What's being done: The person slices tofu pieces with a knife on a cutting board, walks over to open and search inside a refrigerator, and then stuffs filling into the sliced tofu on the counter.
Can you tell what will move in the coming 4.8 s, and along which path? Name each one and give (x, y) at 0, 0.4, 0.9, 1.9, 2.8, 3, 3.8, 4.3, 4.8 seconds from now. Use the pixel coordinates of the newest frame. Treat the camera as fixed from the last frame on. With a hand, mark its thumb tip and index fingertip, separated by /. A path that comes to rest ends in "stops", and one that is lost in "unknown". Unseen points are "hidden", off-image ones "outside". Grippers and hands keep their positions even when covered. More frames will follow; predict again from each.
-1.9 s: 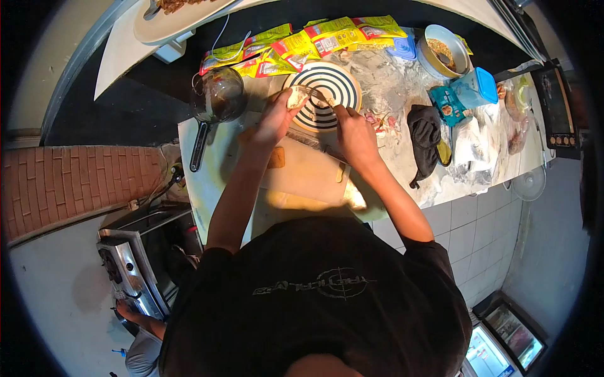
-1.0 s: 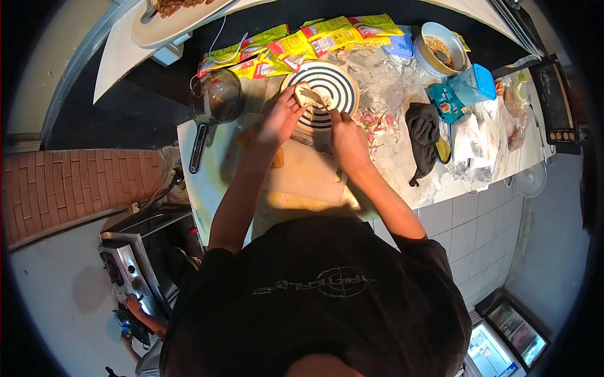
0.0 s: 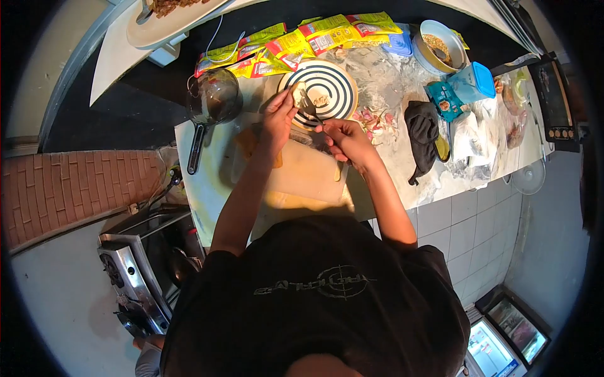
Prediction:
fried tofu piece with white interior: (298, 94) (299, 95) (299, 98) (295, 102) (291, 99) (281, 105) (324, 106) (297, 94) (288, 101)
metal fork: (320, 122) (319, 123) (322, 126) (324, 127) (357, 116) (358, 108) (353, 121) (358, 124) (352, 132)
left hand: (289, 93)/(294, 83) (293, 94)/(297, 85) (295, 97)/(297, 87) (292, 101)/(292, 90) (278, 98)/(289, 90) (267, 104)/(279, 96) (313, 100)/(324, 94) (284, 88)/(295, 83) (279, 93)/(288, 90)
right hand: (327, 124)/(318, 130) (323, 123)/(318, 126) (328, 128)/(319, 132) (332, 131)/(323, 135) (363, 122)/(360, 116) (369, 118)/(365, 112) (362, 131)/(357, 119) (370, 134)/(367, 127) (361, 144)/(362, 137)

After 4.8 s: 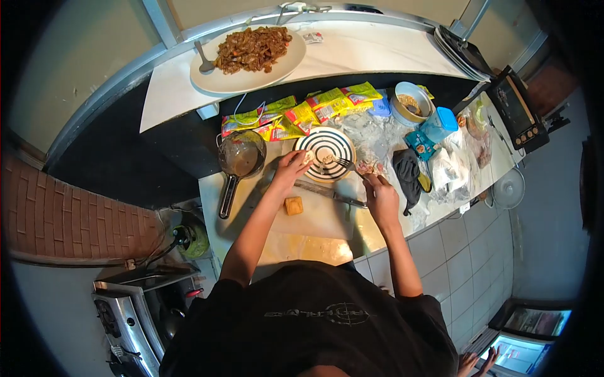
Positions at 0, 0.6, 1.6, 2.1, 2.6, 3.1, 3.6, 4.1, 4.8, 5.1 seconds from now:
fried tofu piece with white interior: (308, 157) (309, 182) (294, 239) (285, 245) (256, 246) (234, 244) (232, 226) (284, 198) (308, 174) (313, 157)
metal fork: (360, 174) (318, 38) (299, 53) (314, 56) stops
metal spoon: (204, 58) (204, 58) (204, 58) (204, 58) (202, 49) (195, 50) (224, 120) (300, 179) (326, 164) (329, 155)
left hand: (301, 150)/(306, 149) (298, 182)/(303, 174) (280, 246)/(285, 232) (272, 253)/(277, 240) (243, 253)/(248, 239) (222, 250)/(228, 239) (220, 234)/(227, 221) (269, 201)/(277, 187) (297, 172)/(308, 166) (303, 151)/(312, 145)
right hand: (368, 181)/(368, 176) (331, 37)/(327, 35) (309, 54)/(312, 48) (313, 45)/(311, 34) (202, 38)/(192, 47) (197, 47)/(194, 50) (241, 106)/(222, 110) (333, 188)/(325, 179) (347, 172)/(342, 166) (349, 165)/(342, 156)

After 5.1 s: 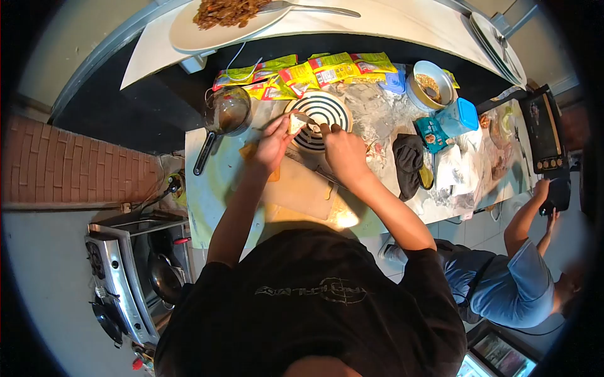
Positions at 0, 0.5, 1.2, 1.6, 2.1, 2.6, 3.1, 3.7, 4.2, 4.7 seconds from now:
fried tofu piece with white interior: (295, 123) (299, 112) (302, 111) (302, 110) (305, 109) (304, 109) (307, 110) (311, 109) (312, 110) (304, 121)
left hand: (284, 115)/(297, 110) (290, 97)/(305, 97) (290, 96)/(302, 97) (295, 97)/(306, 96) (298, 96)/(311, 95) (295, 95)/(308, 95) (299, 96)/(312, 95) (303, 96)/(315, 95) (305, 96)/(318, 96) (302, 103)/(314, 108)
right hand: (333, 139)/(327, 127) (327, 127)/(321, 109) (329, 132)/(323, 112) (330, 142)/(324, 122) (333, 139)/(330, 124) (332, 139)/(325, 121) (335, 141)/(331, 126) (340, 137)/(332, 120) (338, 138)/(331, 122) (340, 133)/(327, 113)

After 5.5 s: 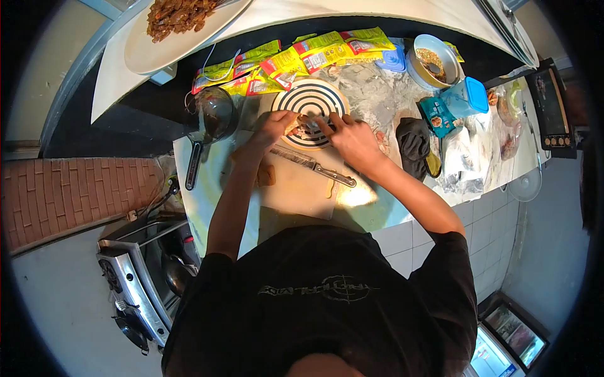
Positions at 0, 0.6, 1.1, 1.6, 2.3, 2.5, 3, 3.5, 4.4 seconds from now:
fried tofu piece with white interior: (293, 124) (294, 125) (294, 124) (293, 125) (300, 118) (298, 114) (296, 108) (296, 109) (296, 115)
left hand: (292, 109)/(302, 114) (294, 111)/(304, 116) (294, 111)/(303, 115) (291, 110)/(299, 115) (296, 103)/(308, 103) (287, 102)/(302, 99) (281, 99)/(297, 93) (284, 99)/(297, 92) (284, 102)/(300, 97)
right hand: (338, 135)/(321, 116) (336, 137)/(319, 117) (335, 138)/(319, 117) (337, 133)/(324, 114) (340, 136)/(323, 116) (330, 143)/(317, 122) (323, 134)/(313, 117) (325, 135)/(319, 123) (331, 132)/(321, 123)

